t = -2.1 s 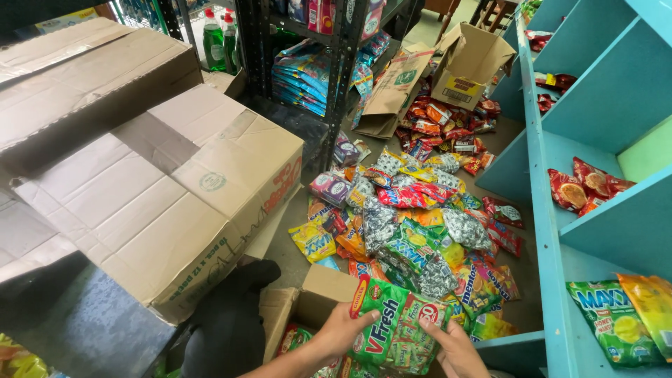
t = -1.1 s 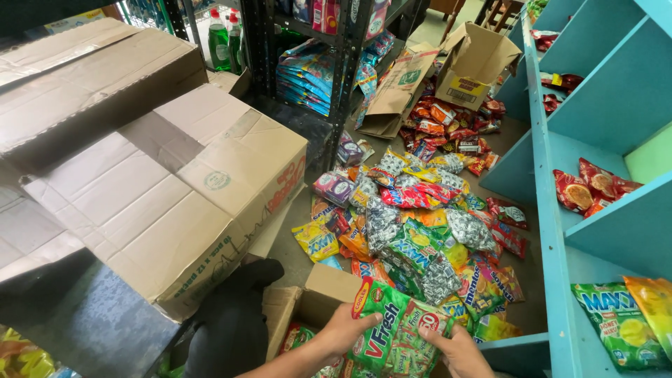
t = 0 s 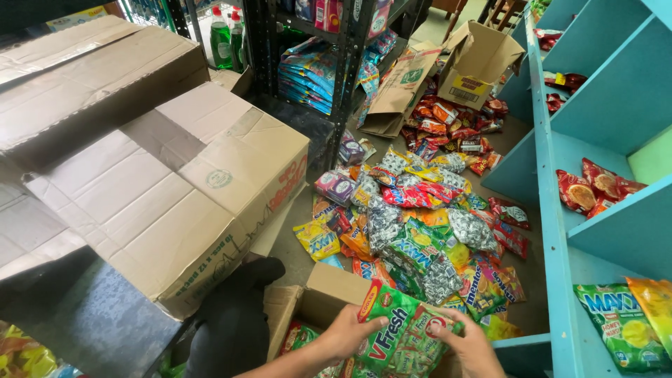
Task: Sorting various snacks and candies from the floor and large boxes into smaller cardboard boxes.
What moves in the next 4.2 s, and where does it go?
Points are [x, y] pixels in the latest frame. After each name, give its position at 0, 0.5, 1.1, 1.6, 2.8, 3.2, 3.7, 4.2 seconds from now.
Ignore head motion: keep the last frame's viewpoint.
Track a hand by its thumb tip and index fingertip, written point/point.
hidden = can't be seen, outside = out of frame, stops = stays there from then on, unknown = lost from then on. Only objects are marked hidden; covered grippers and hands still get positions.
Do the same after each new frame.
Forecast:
green V Fresh candy packs: [404, 334] [393, 348] outside outside outside outside outside outside
green V Fresh candy packs: [301, 339] [301, 339] [301, 339] [301, 339] [301, 339] [301, 339] [301, 339] [321, 376]
left hand: [386, 322]/[391, 322] [387, 334]/[389, 313] [382, 349]/[387, 341] [361, 355]/[364, 351] outside/[386, 357] outside/[379, 365] outside/[387, 363] outside/[348, 353]
right hand: [434, 325]/[433, 312] [421, 353]/[418, 337] [410, 371]/[406, 363] [394, 377]/[399, 375] outside/[382, 370] outside/[381, 370] outside/[390, 377] outside/[390, 362]

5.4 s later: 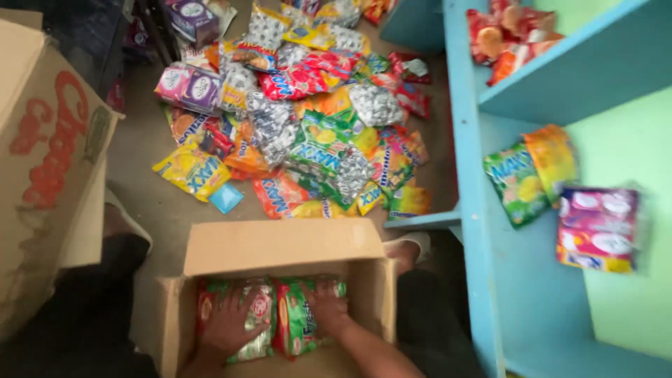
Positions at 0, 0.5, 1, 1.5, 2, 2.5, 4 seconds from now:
small open cardboard box: [284, 305] [288, 335] [279, 318] [270, 304] [249, 289] [254, 291] [286, 285]
left hand: [268, 325]/[257, 283] [304, 309]/[286, 304] [268, 268]/[254, 261] [289, 288]/[277, 249] [299, 309]/[292, 264] [295, 310]/[290, 265] [284, 264]/[287, 259]
right hand: [321, 338]/[306, 282] [305, 290]/[307, 263] [310, 271]/[328, 245] [309, 166]/[321, 151] [291, 179]/[310, 144] [292, 182]/[311, 146] [332, 262]/[312, 252]

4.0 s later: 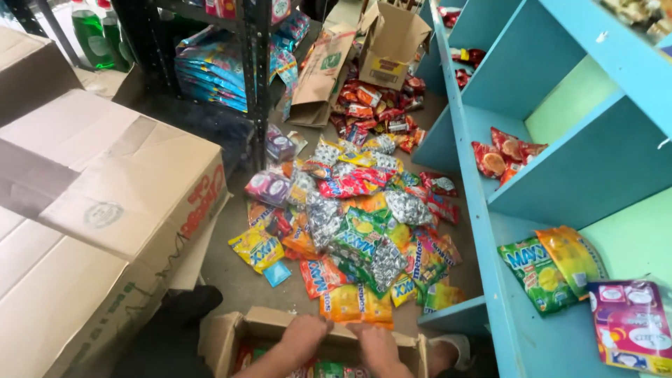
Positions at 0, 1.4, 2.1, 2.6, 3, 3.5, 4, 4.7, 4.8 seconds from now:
small open cardboard box: [320, 350] [314, 343] [313, 347] [316, 349] outside outside outside stops
left hand: [321, 332]/[325, 328] [304, 332]/[309, 332] [304, 333]/[309, 330] [304, 332]/[309, 329] [309, 334]/[308, 335] [304, 336]/[305, 335] [302, 332]/[303, 331] stops
right hand: [365, 339]/[348, 326] [340, 343]/[333, 325] [333, 341]/[330, 321] [337, 339]/[333, 319] [338, 347]/[331, 333] [340, 342]/[333, 320] [333, 341]/[330, 325] stops

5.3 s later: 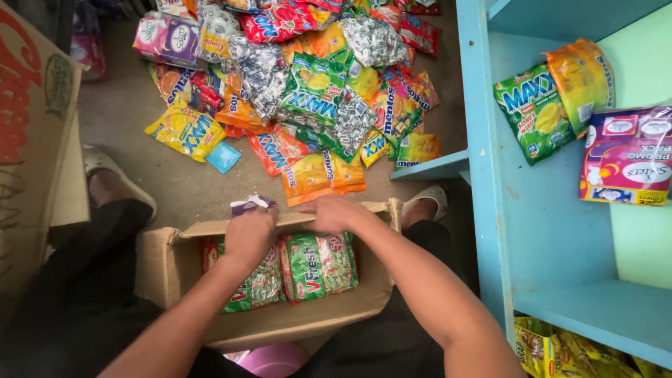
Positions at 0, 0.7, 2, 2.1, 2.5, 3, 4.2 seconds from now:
small open cardboard box: [281, 276] [278, 274] [291, 259] [288, 265] [286, 265] [293, 265] [297, 259]
left hand: [269, 225]/[270, 221] [271, 225]/[278, 209] [269, 216]/[269, 217] [267, 213]/[270, 212] [269, 209]/[272, 209] [275, 217]/[276, 215] [286, 205]/[287, 203]
right hand: [304, 228]/[300, 211] [304, 225]/[299, 210] [310, 219]/[302, 205] [315, 212]/[299, 201] [309, 210]/[301, 200] [311, 219]/[305, 208] [304, 215]/[301, 199]

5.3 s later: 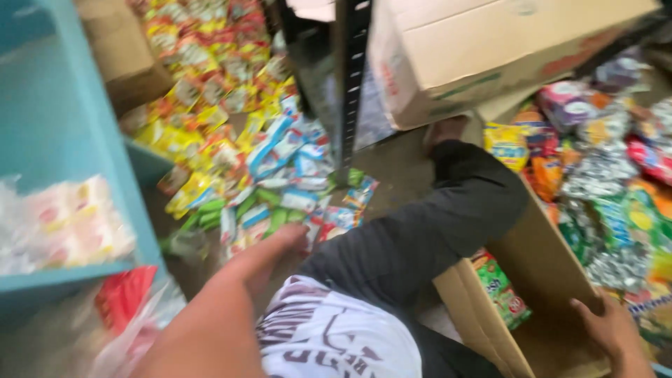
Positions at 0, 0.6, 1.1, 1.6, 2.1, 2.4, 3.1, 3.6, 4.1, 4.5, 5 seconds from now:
small open cardboard box: [536, 294] [524, 249] [507, 261] [529, 295] [532, 268] [512, 268] [503, 296] [516, 301] stops
left hand: [308, 249]/[308, 235] [344, 247]/[334, 240] [384, 215]/[388, 211] [530, 182]/[524, 188] [544, 242]/[549, 220] [521, 226]/[520, 226] [518, 252]/[513, 242] [574, 266]/[563, 255] [584, 269]/[575, 260] [581, 270]/[573, 261] [581, 270]/[559, 254]
right hand: [572, 299]/[591, 285] [579, 243]/[597, 222] [638, 272]/[657, 248] [589, 338]/[606, 328] [577, 318]/[587, 310] [574, 316]/[576, 308] [544, 294]/[549, 279] [553, 291]/[563, 274] [555, 297]/[548, 286] [550, 291]/[557, 277] [550, 291]/[557, 277]

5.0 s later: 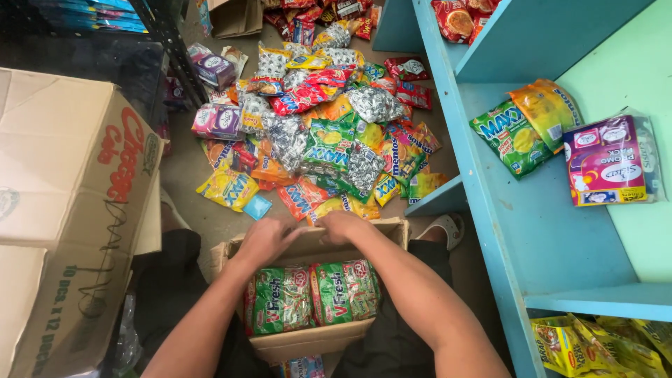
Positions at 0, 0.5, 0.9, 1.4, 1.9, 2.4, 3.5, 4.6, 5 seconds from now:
small open cardboard box: [313, 285] [311, 285] [311, 285] [312, 284] [311, 283] [314, 277] [305, 304] [300, 248] [300, 248]
green Maxx candy bag: [330, 145] [330, 145] [330, 145] [330, 145] [330, 145] [330, 145] [330, 145] [299, 157] [304, 221]
clear bag of silver candies: [288, 142] [288, 142] [288, 142] [288, 142] [288, 142] [288, 142] [288, 142] [275, 170] [236, 221]
left hand: [302, 230]/[286, 236] [298, 232]/[292, 231] [299, 230]/[294, 228] [297, 235]/[293, 229] [300, 233]/[295, 228] [322, 333]/[328, 316] [306, 266]/[307, 262] [278, 159]/[266, 156] [271, 185]/[262, 191]
right hand: [322, 243]/[316, 227] [322, 243]/[323, 235] [322, 237]/[317, 231] [321, 236]/[318, 229] [319, 240]/[311, 219] [359, 219]/[356, 201] [369, 194]/[367, 175] [307, 168]/[298, 145] [313, 154]/[314, 129]

